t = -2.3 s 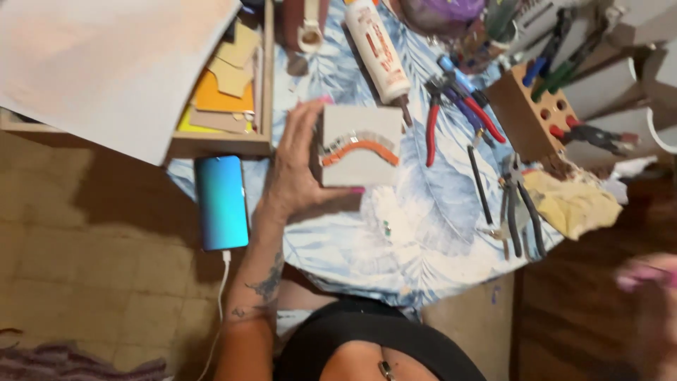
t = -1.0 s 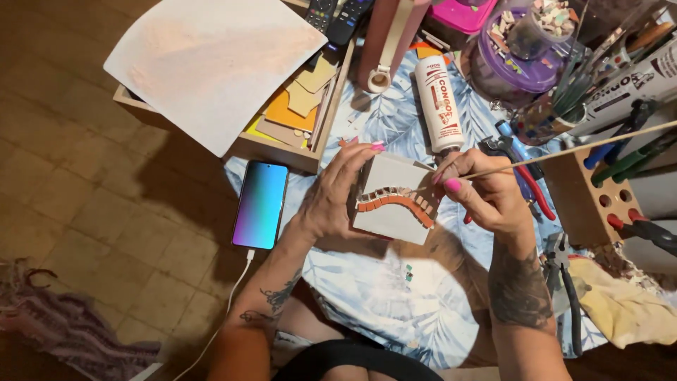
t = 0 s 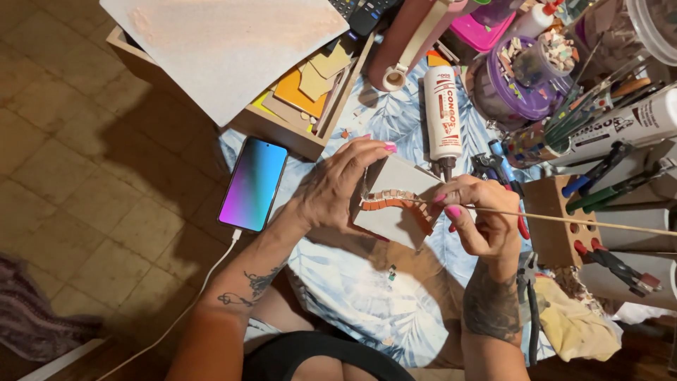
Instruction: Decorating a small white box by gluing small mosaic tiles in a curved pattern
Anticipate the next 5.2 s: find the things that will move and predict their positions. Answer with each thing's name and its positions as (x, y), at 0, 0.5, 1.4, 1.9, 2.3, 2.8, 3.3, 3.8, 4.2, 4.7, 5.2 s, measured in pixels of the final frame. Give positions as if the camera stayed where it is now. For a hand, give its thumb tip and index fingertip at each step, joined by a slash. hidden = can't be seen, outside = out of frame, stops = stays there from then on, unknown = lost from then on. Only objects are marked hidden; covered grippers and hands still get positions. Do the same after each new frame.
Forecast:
long thin wooden stick: (545, 217) (544, 221) (553, 233) (545, 239) (537, 242) (541, 248) (540, 232) (534, 241) (536, 242) (536, 242) (541, 239)
right hand: (446, 204)/(442, 204) (436, 206)/(429, 206) (437, 210)/(432, 208) (436, 212)/(430, 210) (436, 214)/(429, 212) (435, 214)/(428, 212) (438, 208)/(433, 205) (427, 207)/(422, 205) (429, 207)/(424, 208) (430, 208)/(428, 211) (456, 207)/(460, 201)

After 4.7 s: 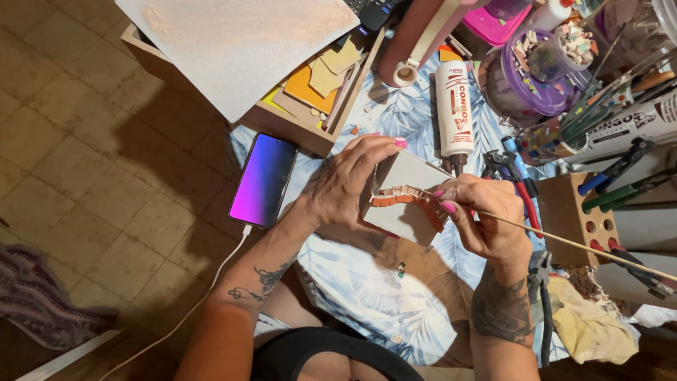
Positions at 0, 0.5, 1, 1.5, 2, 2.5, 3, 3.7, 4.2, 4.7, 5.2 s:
long thin wooden stick: (552, 236) (558, 234) (555, 236) (555, 236) (556, 264) (549, 294) (559, 235) (559, 241) (560, 238) (558, 244) (567, 232)
right hand: (442, 201)/(440, 204) (469, 200)/(474, 195) (438, 209)/(439, 207) (439, 207)/(441, 204) (431, 207)/(438, 207) (427, 207)/(432, 210) (451, 205)/(456, 204) (446, 198)/(451, 198) (449, 201)/(456, 199) (445, 201)/(451, 200) (459, 199)/(464, 200)

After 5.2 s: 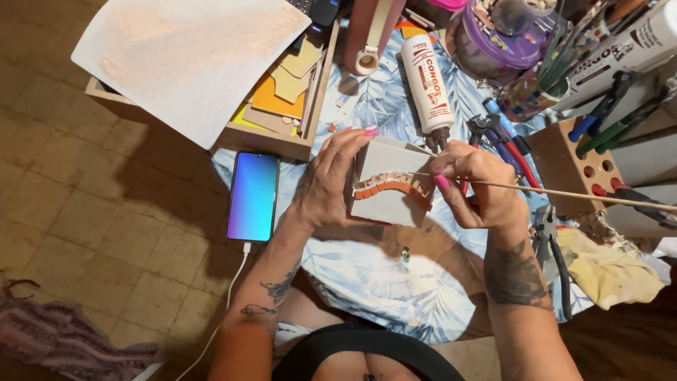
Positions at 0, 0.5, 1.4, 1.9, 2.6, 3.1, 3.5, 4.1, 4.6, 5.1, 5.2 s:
long thin wooden stick: (544, 190) (543, 190) (539, 194) (537, 199) (535, 201) (532, 202) (523, 209) (568, 174) (567, 188) (557, 195) (557, 195)
right hand: (433, 179)/(440, 178) (431, 179)/(438, 177) (424, 185)/(431, 184) (423, 183)/(427, 182) (424, 181)/(429, 182) (418, 185)/(423, 184) (412, 186)/(416, 186) (469, 170)/(468, 175) (446, 181)/(445, 184) (440, 183)/(442, 184) (439, 183)/(442, 184)

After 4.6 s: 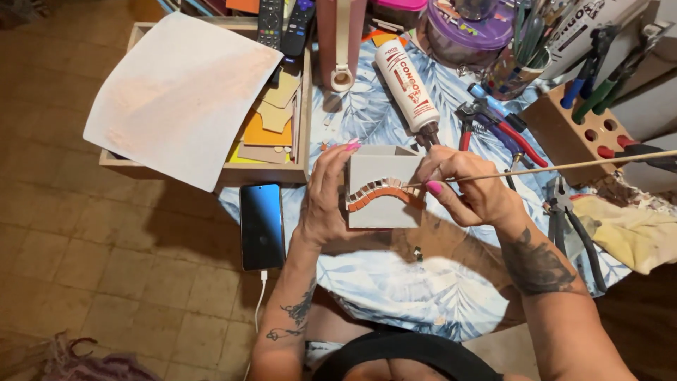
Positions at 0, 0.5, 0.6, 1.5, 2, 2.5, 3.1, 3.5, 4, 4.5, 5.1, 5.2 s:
long thin wooden stick: (543, 169) (535, 177) (535, 177) (539, 179) (543, 165) (559, 163) (556, 165) (552, 167) (544, 172) (545, 173) (545, 110) (528, 110)
right hand: (425, 184)/(427, 186) (420, 187)/(425, 187) (420, 187)/(424, 186) (423, 181)/(428, 183) (435, 184)/(438, 186) (435, 183)/(440, 190) (432, 184)/(436, 189) (428, 184)/(432, 186) (430, 188)/(432, 193) (429, 188)/(433, 189) (492, 160)/(478, 172) (496, 153)/(477, 162)

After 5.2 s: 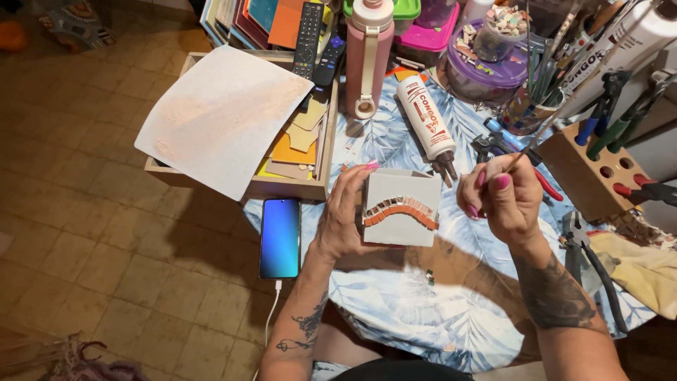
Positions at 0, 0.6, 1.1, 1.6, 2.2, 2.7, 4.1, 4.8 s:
long thin wooden stick: (536, 139) (542, 131) (545, 152) (545, 162) (546, 167) (547, 169) (561, 161) (559, 162)
right hand: (506, 176)/(489, 184) (502, 165)/(479, 172) (465, 179)/(457, 177) (449, 199)/(446, 201) (446, 203)/(442, 205) (445, 201)/(442, 205) (449, 206)/(448, 210) (451, 204)/(448, 208)

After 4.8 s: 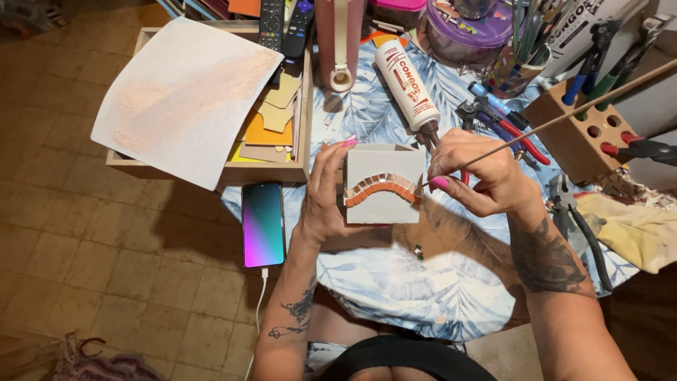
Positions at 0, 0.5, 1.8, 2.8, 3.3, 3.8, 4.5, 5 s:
long thin wooden stick: (546, 126) (545, 132) (538, 145) stops

